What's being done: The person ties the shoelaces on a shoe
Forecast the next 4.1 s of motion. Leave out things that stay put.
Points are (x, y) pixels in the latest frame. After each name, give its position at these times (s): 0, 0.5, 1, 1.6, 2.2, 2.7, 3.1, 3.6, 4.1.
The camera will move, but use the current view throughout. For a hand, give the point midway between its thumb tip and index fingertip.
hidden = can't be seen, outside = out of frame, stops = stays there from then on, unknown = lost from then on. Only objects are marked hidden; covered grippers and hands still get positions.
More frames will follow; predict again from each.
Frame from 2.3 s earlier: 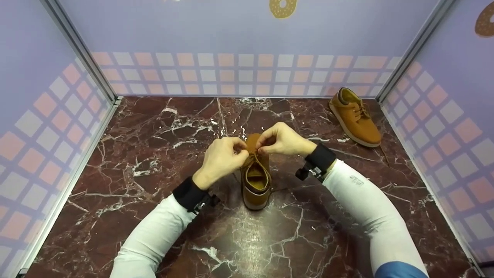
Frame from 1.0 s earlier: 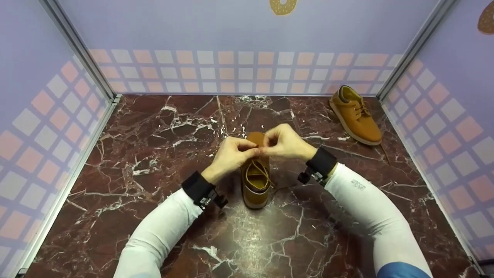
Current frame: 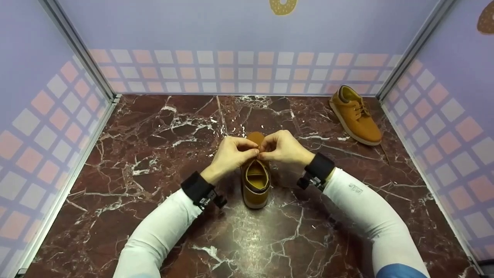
left hand: (256, 147) (255, 148) (254, 149) (253, 144) (249, 145) (246, 146) (241, 148) stops
right hand: (258, 152) (255, 152) (257, 150) (258, 141) (262, 142) (266, 146) (271, 146) (272, 147) (274, 149)

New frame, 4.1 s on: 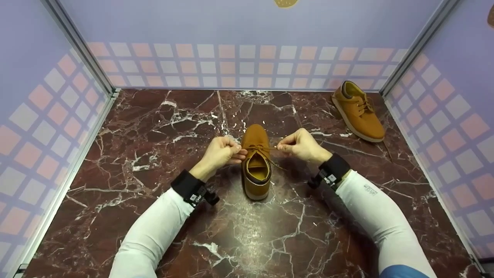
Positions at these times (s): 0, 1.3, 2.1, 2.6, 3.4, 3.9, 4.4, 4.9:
tan lace-up shoe: (256, 162) (257, 162) (246, 156) (237, 145) (222, 136) (214, 133) stops
left hand: (239, 145) (244, 151) (234, 143) (226, 129) (215, 119) (205, 116) (197, 114) (239, 119)
right hand: (276, 145) (261, 149) (245, 141) (236, 132) (222, 122) (215, 118) (237, 123) (258, 128)

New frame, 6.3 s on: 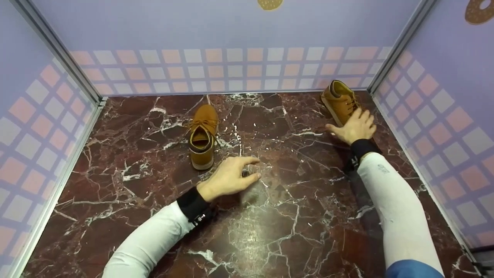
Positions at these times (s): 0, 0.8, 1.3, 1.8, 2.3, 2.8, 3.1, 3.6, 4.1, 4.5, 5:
tan lace-up shoe: (343, 106) (347, 107) (332, 108) (298, 110) (282, 127) (266, 152) (259, 175) (252, 171) stops
left hand: (257, 165) (260, 164) (260, 156) (252, 144) (238, 125) (243, 140) (237, 166) (239, 173) (249, 165) (248, 153) (243, 156)
right hand: (340, 114) (347, 119) (336, 118) (310, 119) (299, 131) (286, 147) (274, 157) (265, 146) (271, 161) (272, 167) (270, 158)

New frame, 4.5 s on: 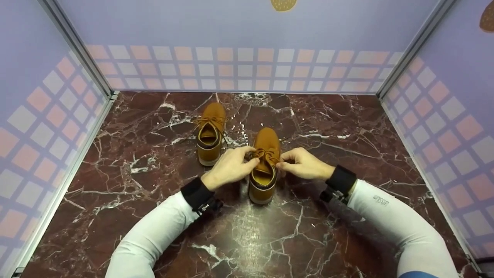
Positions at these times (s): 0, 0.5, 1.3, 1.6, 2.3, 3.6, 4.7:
tan lace-up shoe: (264, 166) (264, 166) (266, 172) (267, 165) (274, 165) stops
left hand: (254, 151) (249, 154) (252, 154) (253, 147) (247, 150) (260, 145) (291, 153)
right hand: (278, 166) (276, 157) (277, 154) (281, 147) (307, 141) (288, 159) (291, 140)

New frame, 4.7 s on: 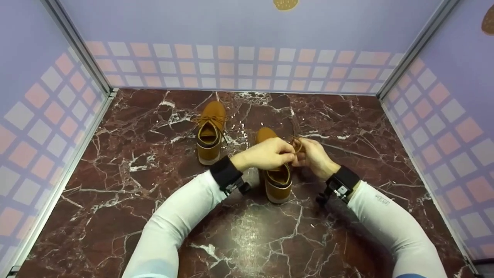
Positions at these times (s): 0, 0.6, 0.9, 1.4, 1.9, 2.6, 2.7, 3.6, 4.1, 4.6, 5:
left hand: (291, 154) (280, 138) (280, 139) (280, 143) (280, 144) (278, 138) (277, 138) (276, 134) stops
right hand: (292, 140) (296, 130) (293, 127) (283, 122) (270, 124) (285, 134) (288, 137) (290, 140) (288, 135) (276, 150) (273, 154)

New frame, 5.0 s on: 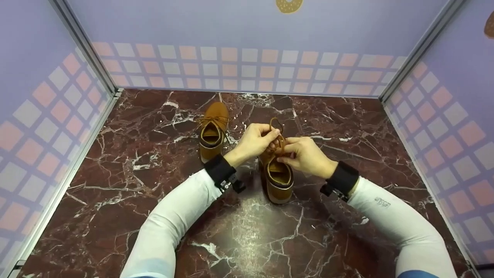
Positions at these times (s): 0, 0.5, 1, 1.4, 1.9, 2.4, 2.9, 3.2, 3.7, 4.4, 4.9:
left hand: (276, 133) (276, 134) (278, 137) (277, 137) (272, 128) (259, 122) (240, 124) (245, 131) (241, 139) (251, 137) (263, 155)
right hand: (275, 154) (282, 143) (275, 147) (275, 143) (296, 114) (306, 106) (314, 105) (319, 108) (313, 124) (300, 135) (286, 151)

